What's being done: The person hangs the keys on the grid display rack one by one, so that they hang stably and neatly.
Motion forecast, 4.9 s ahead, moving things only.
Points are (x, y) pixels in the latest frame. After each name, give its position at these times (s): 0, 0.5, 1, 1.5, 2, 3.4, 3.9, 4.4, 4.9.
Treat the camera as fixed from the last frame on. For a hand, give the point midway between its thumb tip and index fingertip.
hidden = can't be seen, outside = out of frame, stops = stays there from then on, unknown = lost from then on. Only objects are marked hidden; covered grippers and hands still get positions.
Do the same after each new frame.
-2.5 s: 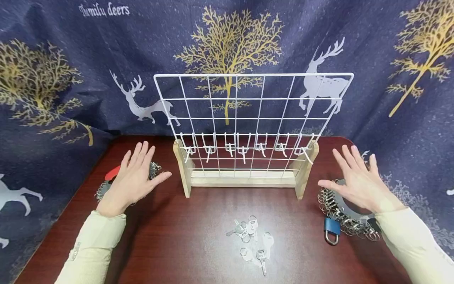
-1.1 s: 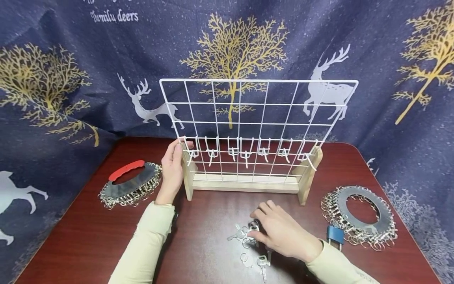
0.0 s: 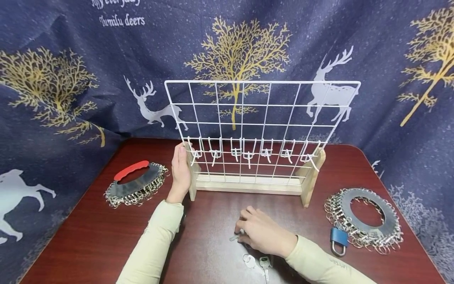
silver key with ring: (236, 237) (235, 238) (235, 237) (237, 238) (236, 237) (229, 224) (231, 215) (222, 215) (212, 197)
right hand: (236, 239) (235, 239) (235, 239) (239, 235) (239, 236) (229, 227) (233, 214) (222, 206) (211, 193)

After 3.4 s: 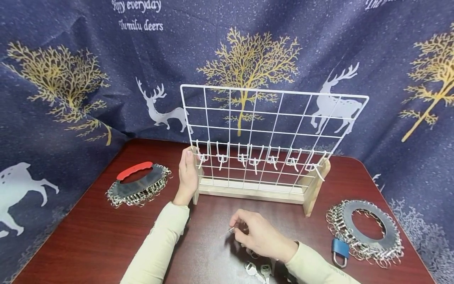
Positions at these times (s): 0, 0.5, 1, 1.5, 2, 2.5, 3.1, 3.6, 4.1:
silver key with ring: (232, 229) (234, 221) (225, 219) (217, 201) (207, 190) (202, 184) (199, 178) (198, 176) (199, 171)
left hand: (192, 151) (192, 151) (192, 150) (195, 153) (197, 154) (198, 157) stops
right hand: (232, 232) (237, 219) (226, 210) (216, 197) (209, 187) (204, 180) (200, 173) stops

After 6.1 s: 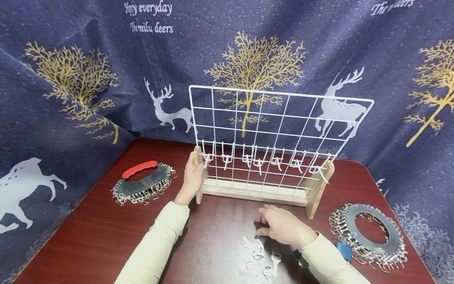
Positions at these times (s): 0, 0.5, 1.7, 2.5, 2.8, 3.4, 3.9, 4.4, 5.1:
silver key with ring: (260, 245) (260, 242) (261, 242) (259, 234) (248, 222) (238, 206) (233, 190) (228, 187) (225, 183)
right hand: (256, 229) (257, 235) (260, 233) (256, 225) (250, 218) (239, 199) (236, 186) (231, 181) (228, 177)

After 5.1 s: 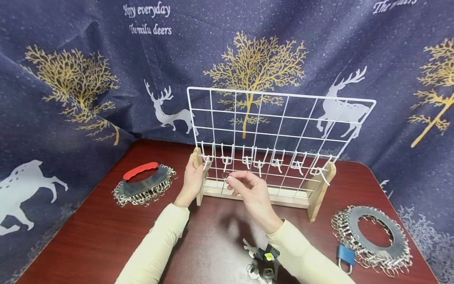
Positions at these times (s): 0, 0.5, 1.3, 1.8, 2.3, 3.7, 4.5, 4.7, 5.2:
silver key with ring: (224, 185) (224, 182) (224, 171) stops
silver key with ring: (249, 247) (249, 247) (249, 247) (249, 247) (249, 247) (251, 243) (250, 241) (251, 238) (249, 230)
right hand: (228, 179) (227, 177) (228, 181) (231, 219) (244, 245) (255, 249) (255, 245) (253, 237) (250, 231)

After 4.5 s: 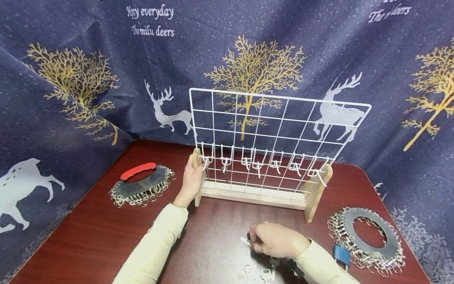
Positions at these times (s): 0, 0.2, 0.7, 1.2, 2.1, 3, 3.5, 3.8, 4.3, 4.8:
silver key with ring: (249, 241) (250, 238) (248, 230) (248, 226) (248, 210) (243, 184) (242, 181) (244, 178) (245, 178) (247, 175)
right hand: (253, 246) (251, 238) (248, 231) (247, 226) (248, 208) (248, 181) (248, 177) stops

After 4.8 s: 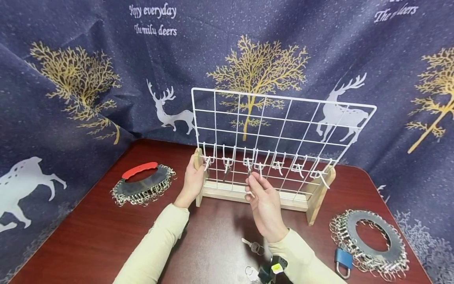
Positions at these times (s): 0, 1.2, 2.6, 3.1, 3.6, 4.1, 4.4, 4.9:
right hand: (250, 177) (248, 241) (260, 251) (260, 252) (260, 252) (258, 249) (257, 249) (258, 244)

